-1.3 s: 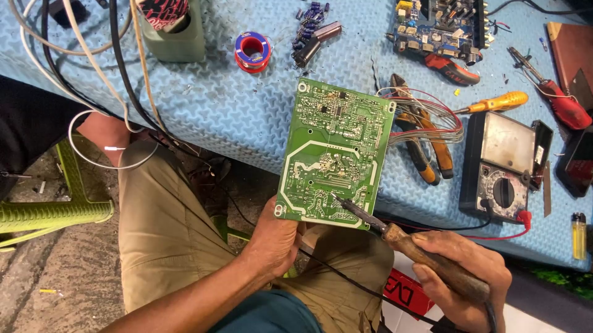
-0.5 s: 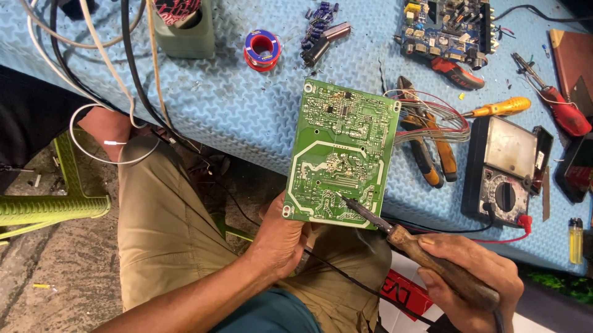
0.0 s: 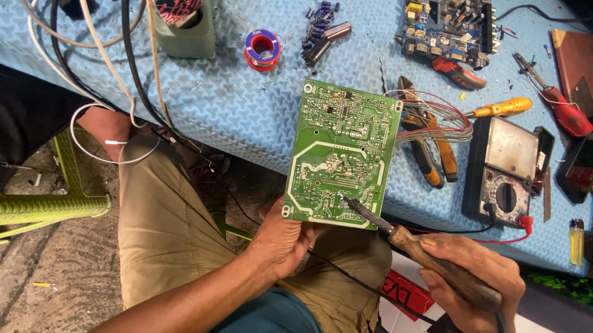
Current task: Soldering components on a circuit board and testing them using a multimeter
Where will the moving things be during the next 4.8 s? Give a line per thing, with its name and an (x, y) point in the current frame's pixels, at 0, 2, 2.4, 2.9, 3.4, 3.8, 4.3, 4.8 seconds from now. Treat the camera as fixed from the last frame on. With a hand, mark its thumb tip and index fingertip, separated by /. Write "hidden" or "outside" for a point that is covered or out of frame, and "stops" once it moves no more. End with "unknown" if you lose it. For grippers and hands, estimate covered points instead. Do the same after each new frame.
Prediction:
wooden-handled soldering iron: (423, 254) (387, 272) (388, 272) (386, 270) (386, 271) (384, 269) (386, 271) (396, 270)
right hand: (424, 271)/(426, 247) (386, 304)/(395, 272) (384, 304)/(395, 271) (383, 301)/(396, 271) (385, 300)/(397, 272) (384, 300)/(396, 270) (385, 305)/(398, 271) (400, 313)/(404, 274)

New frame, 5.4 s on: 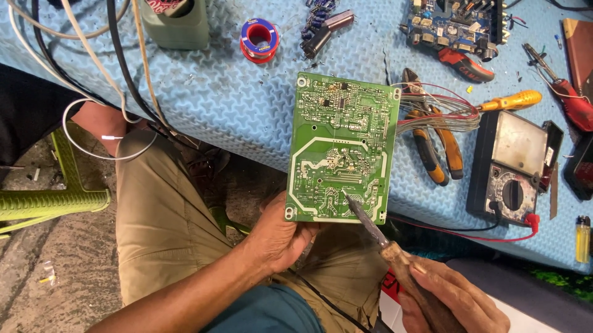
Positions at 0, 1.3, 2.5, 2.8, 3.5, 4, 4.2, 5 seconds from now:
wooden-handled soldering iron: (399, 265) (391, 266) (370, 271) (360, 271) (367, 268) (371, 269) (371, 269) (374, 273)
left hand: (326, 199)/(328, 184) (318, 189)/(328, 178) stops
right hand: (401, 301)/(407, 267) (397, 308)/(398, 270) (368, 310)/(385, 276) (355, 306)/(371, 282) (371, 303)/(389, 280) (374, 302)/(389, 279) (370, 305)/(389, 281) (381, 306)/(376, 276)

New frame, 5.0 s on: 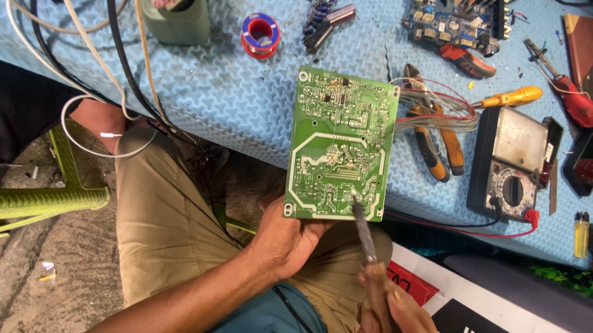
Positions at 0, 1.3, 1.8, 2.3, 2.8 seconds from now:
green circuit board: (341, 143) (474, 155) (559, 188) outside outside
wooden-handled soldering iron: (374, 272) (481, 227) (496, 232) (559, 264) outside
left hand: (321, 191)/(330, 179) (320, 121)/(333, 73) (432, 162)/(451, 151) outside (426, 236)/(444, 208)
right hand: (382, 305)/(377, 276) (451, 220)/(483, 229) (460, 230)/(496, 234) (499, 269)/(561, 292) (513, 240)/outside

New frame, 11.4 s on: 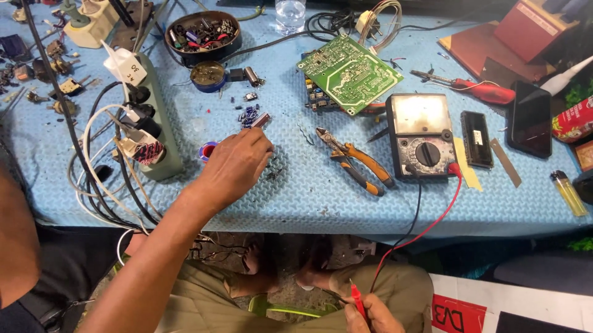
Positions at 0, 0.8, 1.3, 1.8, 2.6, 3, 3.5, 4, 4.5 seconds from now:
red multimeter probe: (359, 302) (353, 252) (350, 255) (339, 263) (342, 250) (335, 265) (335, 265) (346, 259) (352, 261)
black multimeter probe: hidden (327, 233) (330, 238) (320, 240) hidden hidden hidden hidden (319, 270)
small electronic component: hidden (311, 216) (313, 223) (314, 227) (306, 235) (312, 241) (308, 248) (318, 251) (314, 258)
left hand: (269, 156)/(265, 153) (308, 219)/(305, 208) (308, 227)/(304, 221) (310, 230)/(305, 225) (302, 240)/(296, 235) (309, 248)/(304, 246) (304, 252)/(301, 251) (311, 258)/(308, 255) (310, 262)/(304, 251)
right hand: (351, 307)/(343, 304) (329, 242)/(327, 231) (325, 245)/(324, 234) (318, 249)/(323, 235) (339, 256)/(341, 228) (322, 257)/(321, 233) (320, 258)/(316, 240) (328, 257)/(325, 242) (330, 256)/(327, 253)

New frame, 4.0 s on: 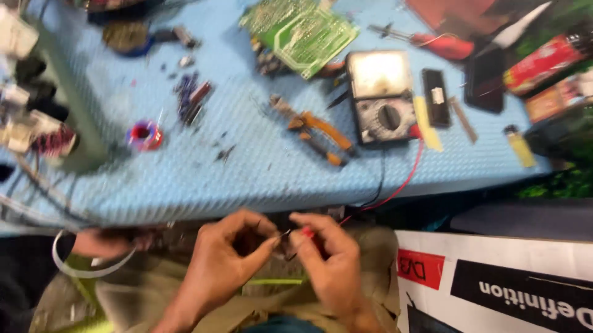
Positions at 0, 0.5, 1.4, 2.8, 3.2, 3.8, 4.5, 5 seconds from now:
red multimeter probe: (312, 238) (319, 239) (324, 240) (285, 251) (311, 255) (317, 279) (309, 280) (293, 257)
black multimeter probe: hidden (285, 252) (283, 258) (277, 260) (276, 260) (274, 261) (272, 260) (272, 256)
small electronic component: (283, 233) (278, 241) (277, 242) (272, 243) (281, 247) (279, 247) (275, 243) (272, 241)
left hand: (275, 241)/(272, 239) (274, 247)/(267, 236) (270, 247)/(265, 241) (266, 248)/(254, 246) (278, 251)/(266, 247) (272, 251)/(264, 243) (269, 249)/(257, 243) (264, 244)/(249, 243)
right hand: (293, 238)/(289, 223) (296, 237)/(292, 234) (297, 238)/(295, 236) (293, 251)/(277, 236) (286, 252)/(285, 250) (289, 252)/(285, 251) (281, 255)/(282, 245) (299, 255)/(288, 239)

